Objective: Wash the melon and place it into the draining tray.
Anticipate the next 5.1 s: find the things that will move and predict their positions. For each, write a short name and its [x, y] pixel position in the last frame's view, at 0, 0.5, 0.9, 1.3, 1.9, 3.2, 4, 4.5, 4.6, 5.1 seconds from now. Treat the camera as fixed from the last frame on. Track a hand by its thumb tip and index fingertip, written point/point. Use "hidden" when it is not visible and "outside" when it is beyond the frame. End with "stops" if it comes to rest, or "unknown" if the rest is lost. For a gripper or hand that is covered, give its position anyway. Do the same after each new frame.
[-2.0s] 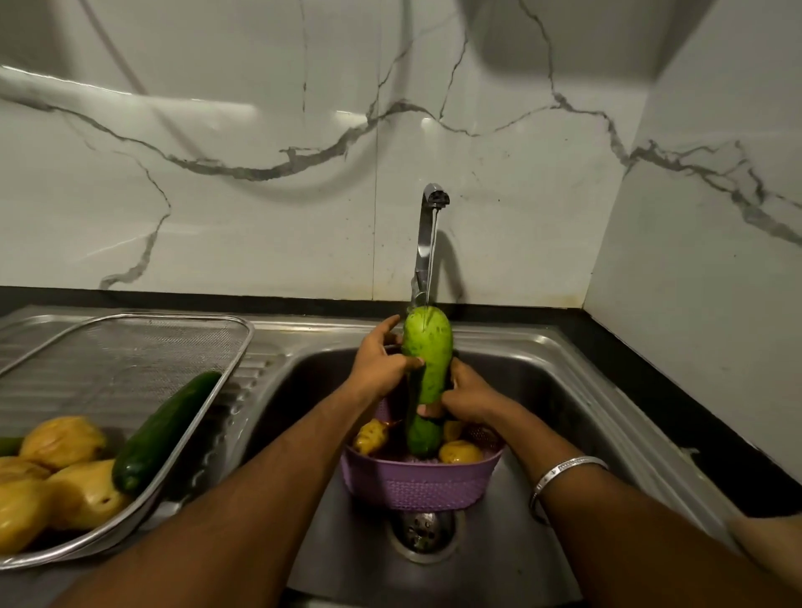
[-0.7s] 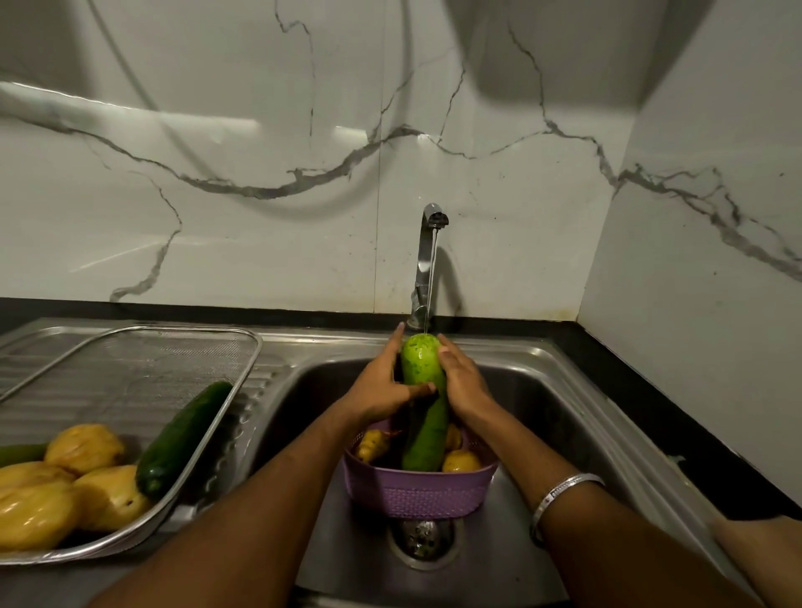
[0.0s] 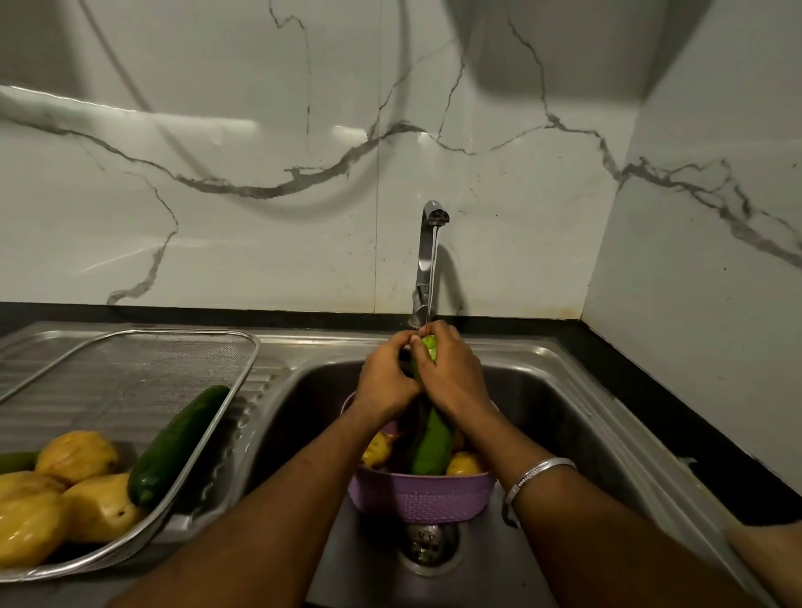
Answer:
left hand: [430, 381]/[422, 333] [448, 387]/[435, 354] [443, 393]/[423, 338] [444, 386]/[422, 349] [453, 384]/[424, 344] [446, 405]/[425, 374] [441, 413]/[430, 381] [431, 382]/[427, 378] [422, 375]/[422, 379] [461, 409]/[435, 377]
right hand: [415, 337]/[420, 336] [418, 338]/[421, 337] [429, 325]/[423, 324] [416, 335]/[420, 325] [423, 343]/[426, 328] [403, 358]/[409, 348] [393, 347]/[402, 352] [419, 324]/[423, 335] [397, 339]/[410, 340] [412, 343]/[416, 354]

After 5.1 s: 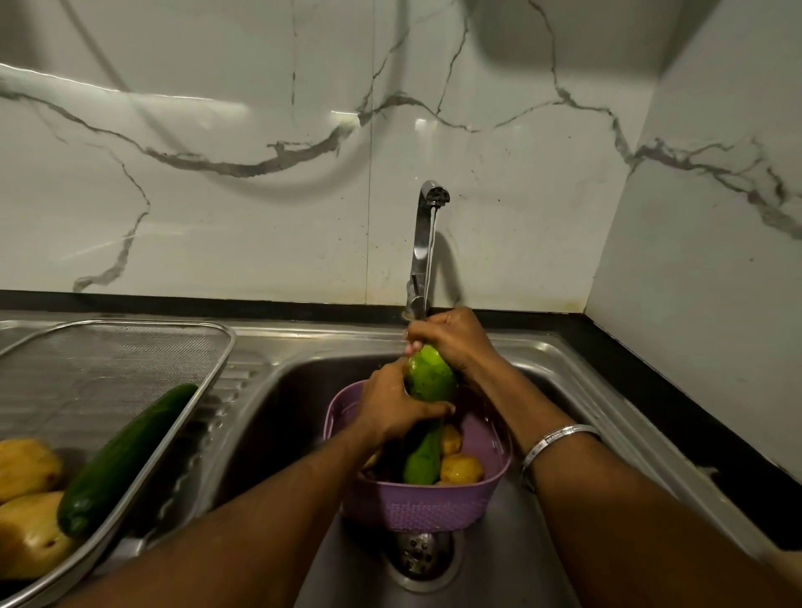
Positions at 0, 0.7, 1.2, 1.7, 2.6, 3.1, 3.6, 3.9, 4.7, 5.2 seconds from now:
left hand: [459, 410]/[431, 374] [421, 316]/[441, 313] [410, 316]/[434, 327] [394, 344]/[423, 355] [400, 329]/[414, 343] [398, 334]/[412, 342] [402, 327]/[417, 328] [382, 326]/[405, 349] [396, 313]/[419, 336] [425, 343]/[420, 320]
right hand: [407, 338]/[412, 349] [443, 322]/[423, 332] [441, 324]/[419, 333] [446, 319]/[426, 333] [438, 319]/[423, 321] [450, 331]/[424, 339] [438, 329]/[420, 331] [425, 322]/[409, 329] [428, 350]/[394, 363] [429, 357]/[416, 355]

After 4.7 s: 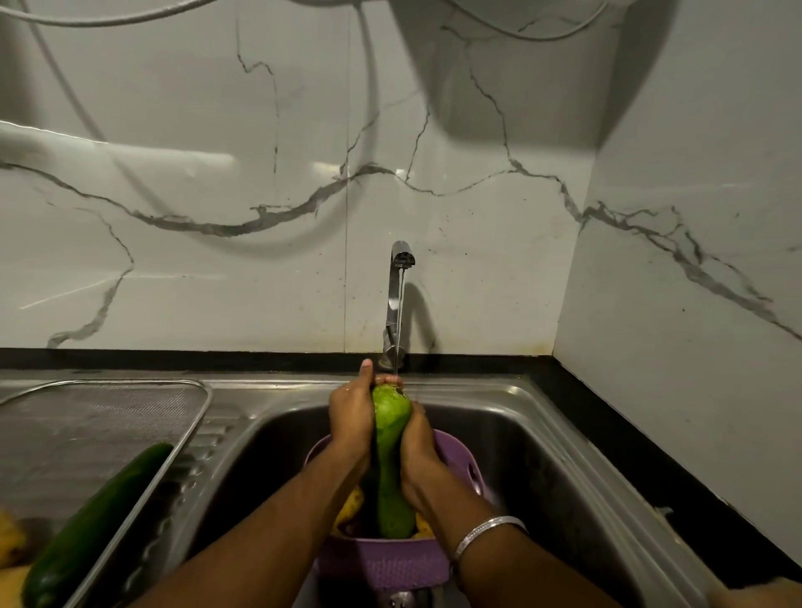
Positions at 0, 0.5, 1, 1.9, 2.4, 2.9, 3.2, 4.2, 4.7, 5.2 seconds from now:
long light-green melon (bottle gourd): [390, 459] [399, 459] [404, 456] [389, 458] [394, 457] [400, 435] [403, 423] [389, 447] [388, 434] [388, 409]
left hand: [370, 364]/[391, 386] [396, 394]/[392, 371] [433, 412]/[405, 369] [363, 423]/[396, 435] [364, 384]/[391, 400] [378, 358]/[401, 378] [416, 348]/[406, 346] [335, 397]/[320, 417] [336, 390]/[325, 398] [326, 370]/[324, 369]
right hand: [401, 399]/[369, 412] [402, 406]/[391, 403] [415, 416]/[395, 413] [409, 378]/[389, 388] [411, 375]/[393, 384] [410, 381]/[388, 390] [426, 345]/[395, 365] [439, 382]/[445, 412] [461, 384]/[458, 402] [472, 351]/[455, 368]

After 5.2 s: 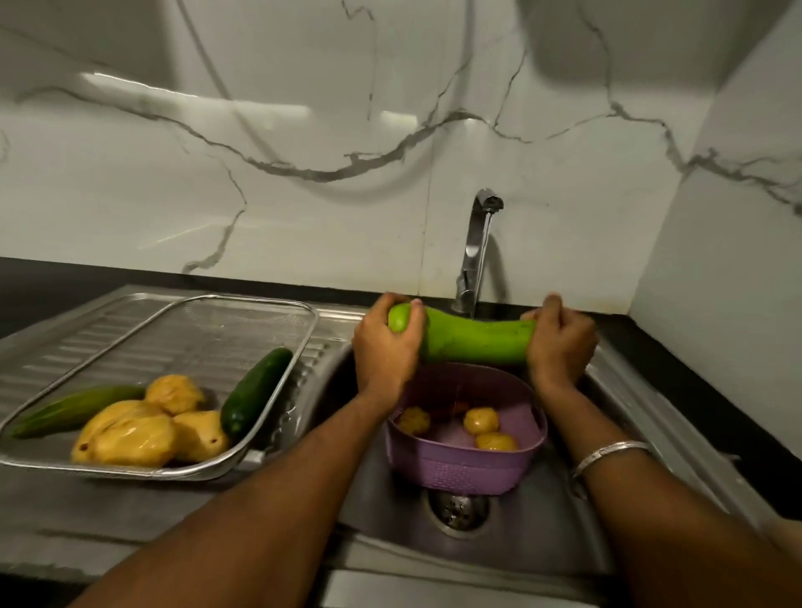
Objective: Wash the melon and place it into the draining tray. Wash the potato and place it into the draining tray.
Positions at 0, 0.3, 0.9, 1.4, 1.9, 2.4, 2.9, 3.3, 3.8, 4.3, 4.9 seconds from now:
long light-green melon (bottle gourd): [470, 338] [475, 322] [507, 383] [419, 330] [206, 351] [214, 362] stops
small yellow potato: hidden hidden hidden hidden hidden hidden hidden hidden [462, 407] [467, 360] [471, 368]
left hand: [417, 300]/[413, 301] [424, 293]/[418, 297] [497, 417]/[489, 351] [448, 347]/[411, 327] [261, 337]/[218, 329] [291, 249]/[275, 251] [467, 419]/[470, 416] [447, 459]/[461, 416] [460, 386]/[464, 408] [453, 342]/[482, 358] [474, 367]/[482, 354]
right hand: [551, 296]/[531, 313] [576, 276]/[534, 299] [550, 312]/[560, 339] [549, 303]/[513, 343] [494, 347]/[490, 370] [487, 368]/[485, 382] [479, 430]/[474, 432] [481, 447]/[467, 435] [477, 392]/[467, 406] [470, 348]/[472, 337] [476, 348]/[481, 348]

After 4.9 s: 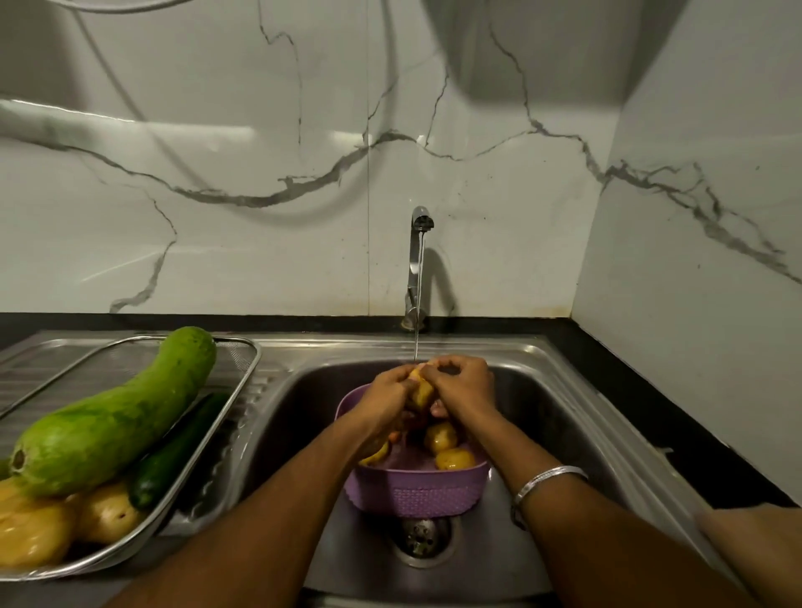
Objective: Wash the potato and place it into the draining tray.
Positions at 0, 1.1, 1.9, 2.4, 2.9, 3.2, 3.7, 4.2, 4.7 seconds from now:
left hand: [422, 385]/[430, 371] [423, 405]/[420, 374] [428, 411]/[421, 378] [425, 427]/[416, 388] [425, 408]/[413, 390] [427, 408]/[417, 385] [425, 403]/[411, 380] [424, 405]/[426, 376] [421, 399]/[425, 383]
right hand: [424, 366]/[429, 365] [421, 377]/[420, 371] [423, 372]/[426, 375] [420, 368]/[425, 378] [416, 380]/[417, 373] [419, 372]/[421, 371] [409, 380]/[417, 366] [415, 378]/[423, 368] [417, 374]/[420, 367]

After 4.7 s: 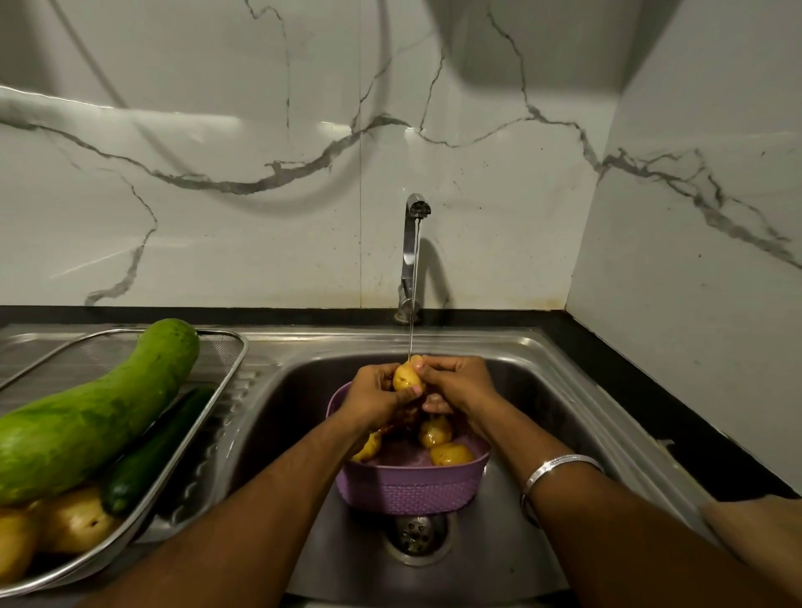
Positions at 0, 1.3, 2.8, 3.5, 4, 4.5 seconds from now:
left hand: [417, 393]/[420, 377] [421, 400]/[418, 360] [420, 419]/[413, 371] [414, 407]/[407, 368] [416, 406]/[406, 371] [418, 411]/[411, 378]
right hand: [413, 367]/[415, 361] [406, 358]/[426, 363] [417, 356]/[435, 369] [392, 385]/[419, 369] stops

